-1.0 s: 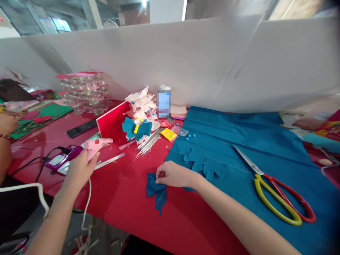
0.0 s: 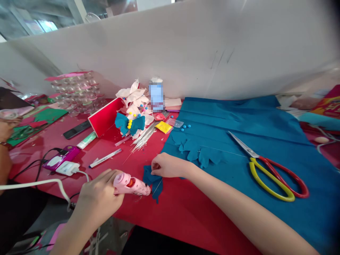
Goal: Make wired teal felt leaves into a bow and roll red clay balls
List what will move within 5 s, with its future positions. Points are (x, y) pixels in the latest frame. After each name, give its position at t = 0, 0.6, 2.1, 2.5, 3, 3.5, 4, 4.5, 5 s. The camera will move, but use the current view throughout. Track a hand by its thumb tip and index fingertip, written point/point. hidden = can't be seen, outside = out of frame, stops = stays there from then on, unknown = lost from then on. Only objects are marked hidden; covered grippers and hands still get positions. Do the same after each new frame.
pink hot glue gun: (129, 185) (129, 185) (132, 183) (139, 178) (142, 175) (142, 175) (142, 176) (137, 184) (131, 190)
left hand: (113, 185)/(122, 178) (113, 186)/(121, 180) (116, 182)/(123, 180) (122, 176)/(129, 176) (126, 172)/(131, 174) (127, 171)/(132, 173) (125, 173)/(132, 174) (120, 177)/(127, 181) (113, 183)/(120, 189)

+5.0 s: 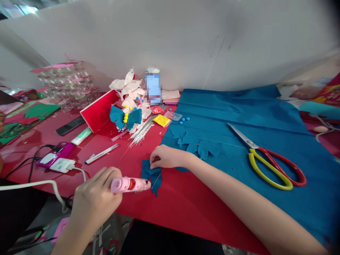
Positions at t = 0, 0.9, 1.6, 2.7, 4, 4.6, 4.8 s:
pink hot glue gun: (129, 185) (132, 184) (132, 182) (76, 144) (88, 138) stops
left hand: (109, 179)/(117, 184) (113, 177)/(120, 183) (114, 176)/(121, 179) (87, 148)/(76, 158) (142, 174)/(152, 164) (145, 174)/(154, 166) (143, 175)/(155, 169)
right hand: (151, 169)/(151, 169) (151, 169)/(152, 169) (151, 169)/(152, 169) (151, 169)/(151, 169) (174, 182)/(152, 171) (165, 194)/(156, 177) (165, 197)/(157, 183)

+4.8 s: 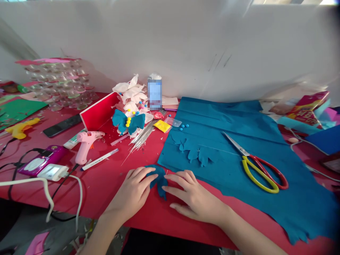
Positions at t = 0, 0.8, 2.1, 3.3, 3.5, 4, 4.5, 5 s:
wired teal felt leaf: (159, 180) (159, 179) (159, 178) (153, 172) (164, 165) (173, 160) (172, 157) (176, 163)
left hand: (147, 182)/(159, 176) (148, 182)/(159, 176) (147, 181)/(159, 177) (153, 163)/(150, 162) (165, 154)/(163, 154) (170, 145)/(169, 142) (173, 148)/(175, 146) (172, 154)/(170, 151)
right hand: (172, 204)/(162, 190) (172, 206)/(162, 194) (169, 223)/(157, 186) (211, 163)/(206, 150) (210, 160)/(203, 154) (192, 181)/(181, 160) (179, 194)/(167, 168) (197, 164)/(188, 159)

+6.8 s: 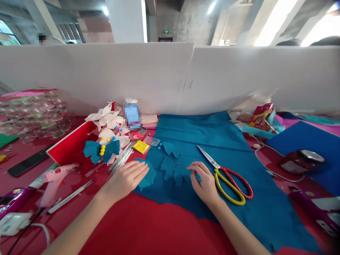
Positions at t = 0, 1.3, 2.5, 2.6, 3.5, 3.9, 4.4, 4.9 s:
teal felt leaf cutout: (146, 176) (129, 196) (128, 217) stops
teal felt leaf cutout: hidden hidden (156, 240) (158, 238) (159, 223) stops
thin floral wire: hidden hidden hidden hidden (180, 150) (136, 219) (136, 211) (135, 215)
left hand: (139, 173)/(151, 171) (117, 241)/(133, 227) (126, 243)/(132, 226) (125, 241)/(131, 225) (113, 225)/(123, 208) (111, 224)/(110, 201) (111, 225)/(116, 203) (115, 225)/(122, 204)
right hand: (192, 171)/(185, 170) (140, 204)/(137, 197) outside/(152, 243) (168, 243)/(157, 220) (192, 159)/(190, 159) (153, 228)/(146, 228) (152, 225)/(146, 227) (151, 225)/(145, 227)

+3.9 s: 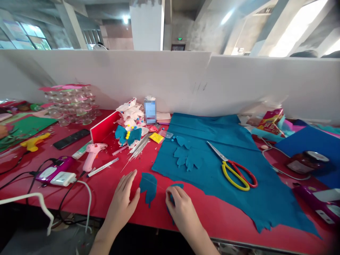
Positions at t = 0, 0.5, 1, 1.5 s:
left hand: (137, 188)/(137, 171) (137, 190)/(142, 173) (139, 191)/(145, 177) (138, 194)/(153, 181)

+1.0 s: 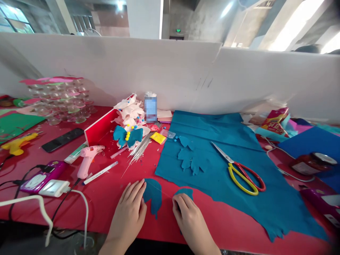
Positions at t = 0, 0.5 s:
left hand: (142, 200)/(148, 183) (141, 202)/(157, 187)

